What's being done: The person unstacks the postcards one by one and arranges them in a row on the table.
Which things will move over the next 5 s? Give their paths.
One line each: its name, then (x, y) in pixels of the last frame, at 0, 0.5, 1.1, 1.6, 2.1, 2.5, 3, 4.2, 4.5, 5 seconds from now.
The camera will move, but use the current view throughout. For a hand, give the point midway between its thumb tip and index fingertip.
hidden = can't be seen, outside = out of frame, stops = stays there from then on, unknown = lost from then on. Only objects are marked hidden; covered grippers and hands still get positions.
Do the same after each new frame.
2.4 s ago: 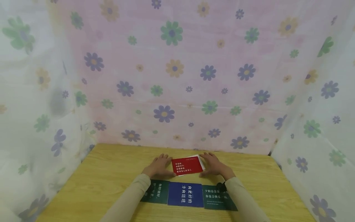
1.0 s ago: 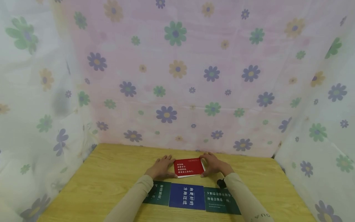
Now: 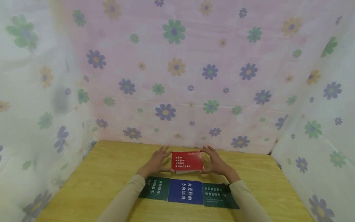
red postcard: (187, 161) (188, 164) (192, 172) (194, 178) (195, 179) (197, 180) (199, 182) (223, 191) (232, 192) (242, 192)
left hand: (170, 161) (170, 163) (174, 170) (176, 175) (177, 175) unknown
right hand: (197, 161) (199, 165) (204, 173) (206, 181) (206, 181) (207, 183) (210, 184) (234, 192) (244, 194) (252, 194)

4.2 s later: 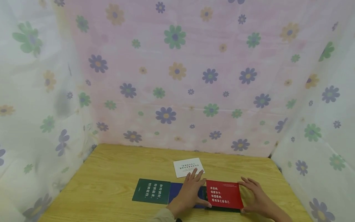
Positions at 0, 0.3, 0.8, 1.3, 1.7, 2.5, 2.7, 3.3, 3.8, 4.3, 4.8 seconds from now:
red postcard: (224, 194) (233, 196) (243, 196) (249, 200) (253, 199) (256, 199) stops
left hand: (205, 192) (215, 193) (225, 194) (231, 199) (236, 200) (238, 200) (238, 199) (232, 195) (205, 181) (185, 178) (172, 172)
right hand: (235, 196) (245, 197) (253, 198) (259, 200) (263, 200) (267, 199) (266, 199) (258, 198) (235, 189) (217, 174) (200, 168)

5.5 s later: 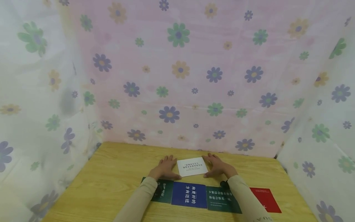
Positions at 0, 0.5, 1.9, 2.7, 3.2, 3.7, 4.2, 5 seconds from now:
white postcard: (192, 166) (192, 166) (192, 166) (181, 172) (171, 174) (162, 178) (155, 179) (133, 182)
left hand: (175, 168) (176, 168) (175, 168) (164, 172) (154, 174) (145, 177) (137, 178) (116, 182)
right hand: (200, 166) (200, 166) (201, 166) (192, 174) (182, 176) (173, 179) (165, 180) (145, 182)

